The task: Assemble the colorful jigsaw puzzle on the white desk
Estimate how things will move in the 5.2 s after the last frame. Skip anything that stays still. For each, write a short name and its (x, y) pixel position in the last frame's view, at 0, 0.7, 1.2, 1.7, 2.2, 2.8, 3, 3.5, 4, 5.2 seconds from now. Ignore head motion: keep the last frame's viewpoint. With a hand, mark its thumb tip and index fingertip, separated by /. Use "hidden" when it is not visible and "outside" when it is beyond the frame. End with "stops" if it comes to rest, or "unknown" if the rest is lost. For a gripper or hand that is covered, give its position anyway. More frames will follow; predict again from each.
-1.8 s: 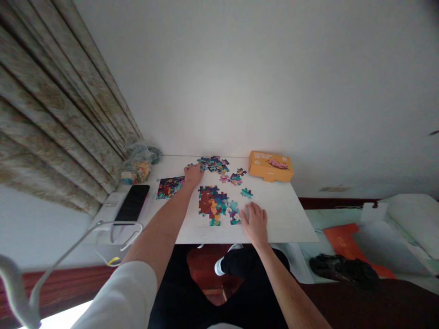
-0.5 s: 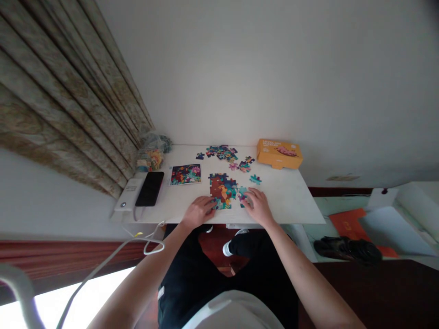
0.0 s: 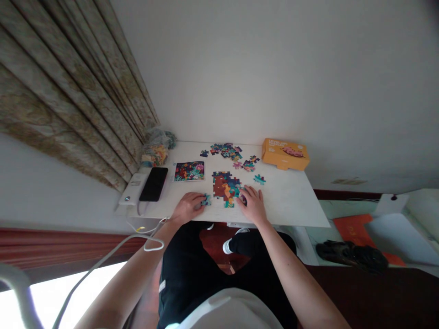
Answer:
red and navy puzzle piece: hidden hidden hidden hidden (220, 148) (214, 151) (212, 152) (221, 153) (216, 186) (212, 190)
left hand: (203, 204)/(207, 200) (205, 204)/(209, 197) (206, 199)/(205, 189) (205, 200)/(205, 191) (205, 200)/(205, 192) (205, 201)/(207, 193) (205, 203)/(207, 195) (205, 205)/(208, 199) (216, 200)/(215, 183) (212, 192)/(215, 189)
right hand: (238, 198)/(239, 190) (243, 200)/(243, 193) (220, 154)/(223, 148) (197, 158)/(199, 154) (221, 156)/(222, 153) (215, 153)/(210, 145) (214, 156)/(208, 147) (218, 156)/(217, 153) (220, 188)/(217, 181) (230, 190)/(230, 181)

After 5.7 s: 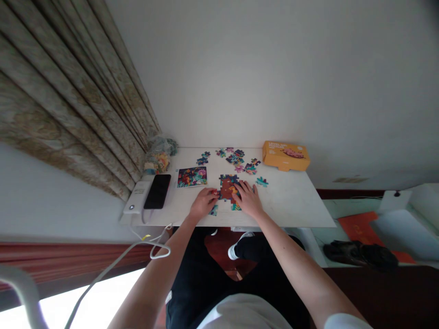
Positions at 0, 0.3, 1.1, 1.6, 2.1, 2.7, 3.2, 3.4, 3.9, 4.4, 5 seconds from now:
red and navy puzzle piece: (217, 195) (217, 195) (215, 193) (215, 190) (216, 191) (216, 188) stops
dark puzzle piece with orange patch: (256, 162) (256, 162) (256, 162) (256, 162) (256, 162) (256, 162) (256, 162) (256, 162) (254, 161) (255, 162) (237, 200)
left hand: (216, 198)/(220, 198) (216, 198)/(220, 199) (215, 198)/(216, 192) (215, 189)/(220, 183) (220, 192)/(224, 187) (219, 191)/(224, 187) (218, 198)/(220, 192) (217, 196)/(218, 191) (214, 193)/(215, 189) (213, 193)/(214, 189) (236, 203)/(234, 194)
right hand: (234, 194)/(233, 185) (234, 194)/(234, 185) (234, 193)/(233, 184) (234, 193)/(233, 184) (234, 193)/(233, 185) (234, 193)/(234, 184) (238, 183)/(237, 178) (244, 167)/(242, 164) (253, 162)/(254, 155) (254, 162)/(255, 161) (241, 204)/(243, 197)

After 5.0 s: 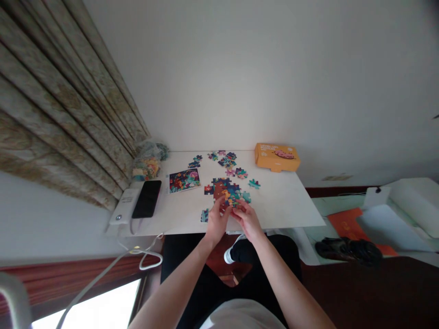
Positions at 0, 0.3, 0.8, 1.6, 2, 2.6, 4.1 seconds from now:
dark puzzle piece with orange patch: (230, 205) (234, 201) (233, 176) (236, 177) (237, 178) (240, 176) (243, 167)
left hand: (229, 207)/(226, 198) (233, 203)/(232, 197) (240, 196)/(236, 187) stops
right hand: (233, 209)/(236, 200) (236, 203)/(236, 199) (233, 176)/(234, 174) (234, 178)/(234, 176) (234, 181)/(233, 179) (236, 178)/(236, 175) (239, 171)/(238, 166)

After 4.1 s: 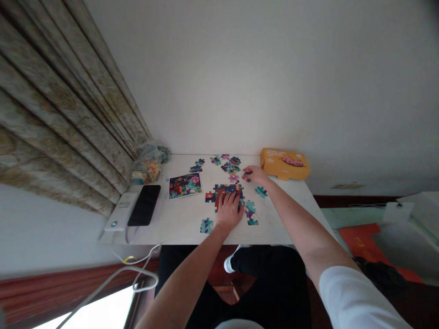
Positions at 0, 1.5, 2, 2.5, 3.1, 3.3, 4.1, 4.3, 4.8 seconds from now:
dark puzzle piece with orange patch: (248, 173) (209, 187) stops
left hand: (241, 205)/(241, 196) (210, 190)/(212, 187) (212, 192)/(215, 186) (214, 198)/(215, 192) (214, 198)/(215, 194) stops
right hand: (244, 177)/(243, 172) (239, 202)/(238, 196) (239, 202)/(238, 196) (239, 203)/(238, 196) (239, 202)/(238, 196) (240, 202)/(238, 196) (226, 168)/(229, 162) stops

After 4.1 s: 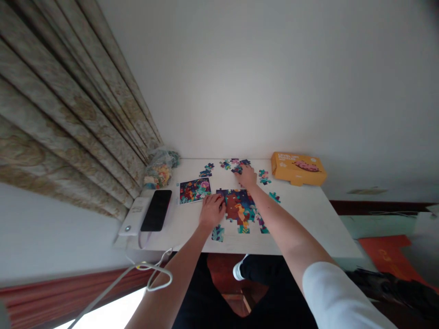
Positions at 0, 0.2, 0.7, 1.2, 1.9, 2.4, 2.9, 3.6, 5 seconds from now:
blue patterned edge puzzle piece: (237, 170) (238, 169) (237, 169) (248, 200) (252, 220) (240, 223) (236, 230) (235, 227) (232, 227)
left hand: (223, 204)/(225, 199) (223, 204)/(225, 200) (222, 202)/(225, 199) (220, 200)/(224, 197) (220, 241)/(223, 226) (238, 225)/(238, 223) (231, 228)/(238, 225) (233, 223)/(237, 219) (226, 239)/(230, 224)
right hand: (236, 172)/(239, 167) (236, 173)/(238, 168) (235, 173)/(239, 166) (243, 203)/(246, 196) (248, 224)/(253, 218) (241, 231)/(243, 224) (247, 220)/(242, 219) stops

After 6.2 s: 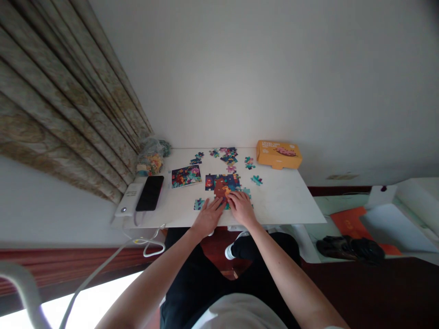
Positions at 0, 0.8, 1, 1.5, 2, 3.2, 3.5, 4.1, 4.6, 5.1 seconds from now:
light blue corner puzzle piece: (199, 205) (200, 204) (209, 206) stops
turquoise puzzle piece: (257, 180) (257, 180) (257, 180) (257, 180) (257, 180) (256, 180) (256, 180) (251, 184) (258, 193) (254, 192)
left hand: (219, 213)/(227, 204) (202, 208)/(205, 199) (209, 210)/(212, 201) (211, 209)/(214, 203) (214, 215)/(220, 208) (233, 195)/(233, 184) (232, 195)/(234, 187) (232, 196)/(237, 190) (235, 198)/(240, 192) (248, 208)/(251, 202)
right hand: (229, 200)/(225, 197) (224, 205)/(225, 197) (224, 205)/(225, 197) (224, 205)/(224, 197) (242, 194)/(239, 193) (255, 185)/(256, 176) (254, 183)/(254, 174) (251, 181)/(253, 181) (256, 191)/(254, 189) (254, 189)/(253, 189)

